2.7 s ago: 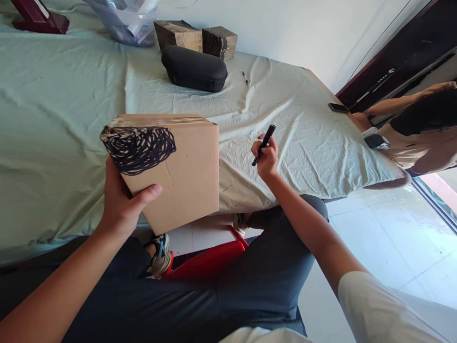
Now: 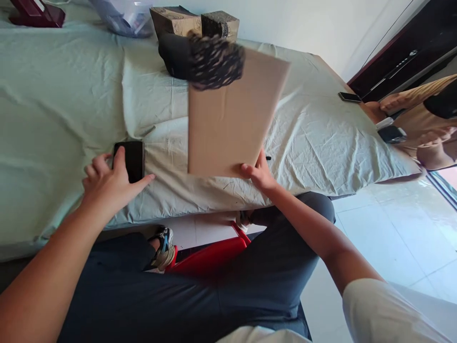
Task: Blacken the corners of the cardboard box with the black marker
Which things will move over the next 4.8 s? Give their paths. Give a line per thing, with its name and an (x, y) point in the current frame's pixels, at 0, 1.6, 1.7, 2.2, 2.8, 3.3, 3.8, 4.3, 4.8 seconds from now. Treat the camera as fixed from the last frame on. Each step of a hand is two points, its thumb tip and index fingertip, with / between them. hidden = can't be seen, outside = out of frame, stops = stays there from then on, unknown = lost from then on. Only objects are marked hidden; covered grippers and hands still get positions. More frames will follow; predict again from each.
cardboard box with black scribbled corner: (230, 112) (208, 122) (205, 124) (206, 127) (263, 96) (293, 83) (284, 85) (253, 103) (224, 128)
black smartphone: (130, 162) hidden (113, 154) (129, 161) (150, 165) (126, 169) (120, 166) stops
right hand: (241, 168)/(247, 130) (222, 180)/(246, 133) (220, 182)/(242, 135) (219, 185)/(241, 137) (258, 150)/(270, 121) (283, 138)/(280, 124) (279, 140)/(272, 127) (263, 148)/(251, 145) (244, 157)/(236, 155)

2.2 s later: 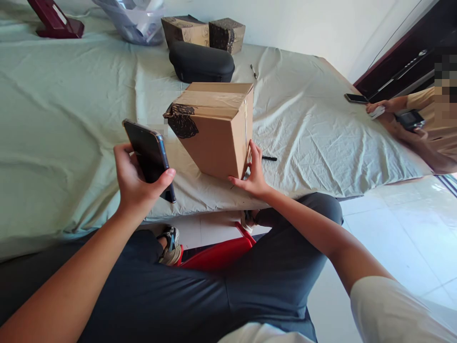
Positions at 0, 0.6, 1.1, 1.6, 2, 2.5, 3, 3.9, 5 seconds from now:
cardboard box with black scribbled corner: (215, 129) (270, 98) (299, 86) (290, 88) (260, 105) (232, 129) (233, 132) (322, 83) (230, 129)
black smartphone: (150, 159) (164, 165) (139, 169) (134, 165) stops
left hand: (174, 171)/(140, 152) (175, 172)/(160, 155) (162, 164)/(132, 169) (200, 183)/(203, 166) (206, 189)/(209, 170) (206, 184)/(200, 150) (208, 190)/(198, 154) (209, 197)/(211, 178) (205, 186)/(185, 151)
right hand: (227, 185)/(248, 138) (265, 151)/(277, 123) (290, 139)/(286, 126) (285, 141)/(278, 128) (269, 149)/(257, 146) (251, 158)/(243, 156) (251, 165)/(240, 162) (315, 131)/(305, 124) (247, 162)/(234, 158)

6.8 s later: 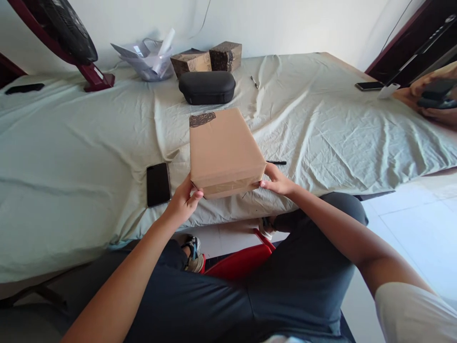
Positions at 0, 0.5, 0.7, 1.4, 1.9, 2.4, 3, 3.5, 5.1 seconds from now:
cardboard box with black scribbled corner: (224, 152) (222, 153) (227, 152) (224, 148) (224, 142) (222, 164) (225, 162) (224, 156) (233, 179)
left hand: (200, 193)/(203, 190) (197, 194)/(199, 194) (196, 197)/(203, 168) (199, 195)/(197, 193) (201, 202)/(196, 175) (200, 202)/(197, 172) unknown
right hand: (258, 185)/(242, 159) (260, 185)/(243, 158) (266, 180)/(244, 158) (267, 176)/(247, 160) (264, 180)/(242, 155) (264, 189)/(241, 160) (263, 194)/(248, 151) (260, 187)/(249, 163) (257, 198)/(246, 154)

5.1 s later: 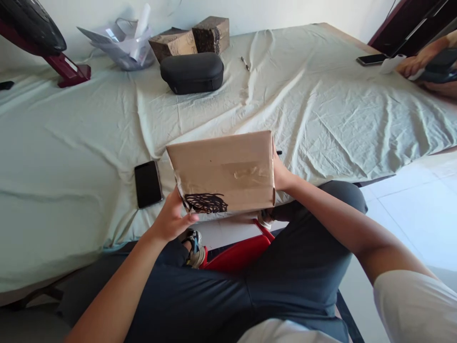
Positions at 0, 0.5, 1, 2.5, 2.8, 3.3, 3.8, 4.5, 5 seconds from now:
cardboard box with black scribbled corner: (223, 174) (222, 176) (224, 158) (211, 172) (211, 172) (216, 175) (219, 176) (218, 181) (218, 181)
black marker: (279, 152) hidden hidden (262, 145) (270, 134) (291, 122) (264, 149) (256, 161) (255, 162)
left hand: (199, 216)/(201, 181) (200, 197)/(205, 189) (210, 214)/(195, 165) (199, 193)/(189, 164) (199, 190)/(189, 164) (201, 187)/(189, 161) (210, 192)/(194, 164) (213, 194)/(193, 168) (212, 194)/(192, 167)

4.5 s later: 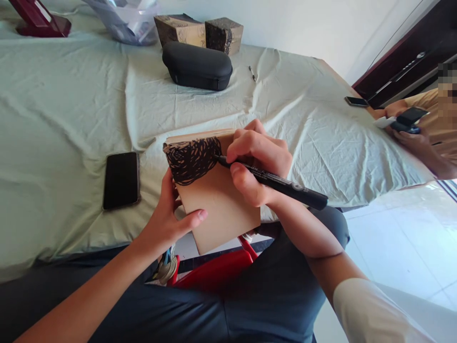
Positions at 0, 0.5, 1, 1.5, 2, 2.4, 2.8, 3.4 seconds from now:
cardboard box with black scribbled corner: (214, 191) (214, 191) (210, 184) (198, 180) (189, 178) (188, 177) (190, 179) (195, 180)
black marker: (273, 182) (271, 182) (303, 149) (277, 162) (268, 163) (255, 164) (247, 162) (258, 148)
black marker cap: (247, 163) (247, 163) (247, 163) (247, 163) (247, 163) (247, 163) (241, 161) (264, 147)
left hand: (207, 207)/(186, 170) (207, 207)/(185, 169) (197, 200)/(183, 168) (182, 191)/(175, 172) (176, 192)/(165, 167) (176, 190)/(164, 164) (178, 192)/(165, 167) (180, 192)/(165, 163)
right hand: (229, 166)/(230, 168) (231, 164)/(228, 168) (272, 125)/(266, 131) (281, 150)/(280, 148) (266, 166)/(264, 165) (256, 166)/(253, 164) (247, 163)/(241, 159) (258, 147)/(252, 156)

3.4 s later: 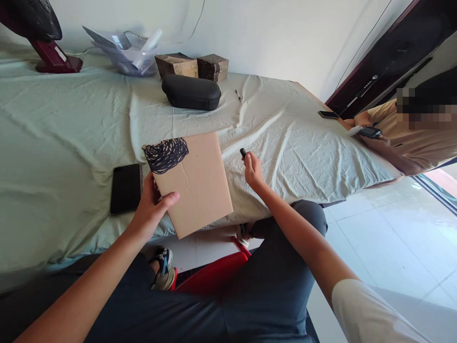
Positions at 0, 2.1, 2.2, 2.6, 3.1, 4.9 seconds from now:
cardboard box with black scribbled corner: (191, 183) (203, 162) (203, 161) (204, 161) (217, 160) (205, 173)
black marker: (244, 155) (255, 174) stops
black smartphone: (126, 189) hidden (136, 179) (143, 182) (148, 191) (134, 184)
right hand: (244, 154)/(240, 163) (218, 205)/(238, 154) (217, 206)/(237, 155) (218, 206)/(239, 157) (225, 191)/(242, 153) (236, 177)/(217, 173)

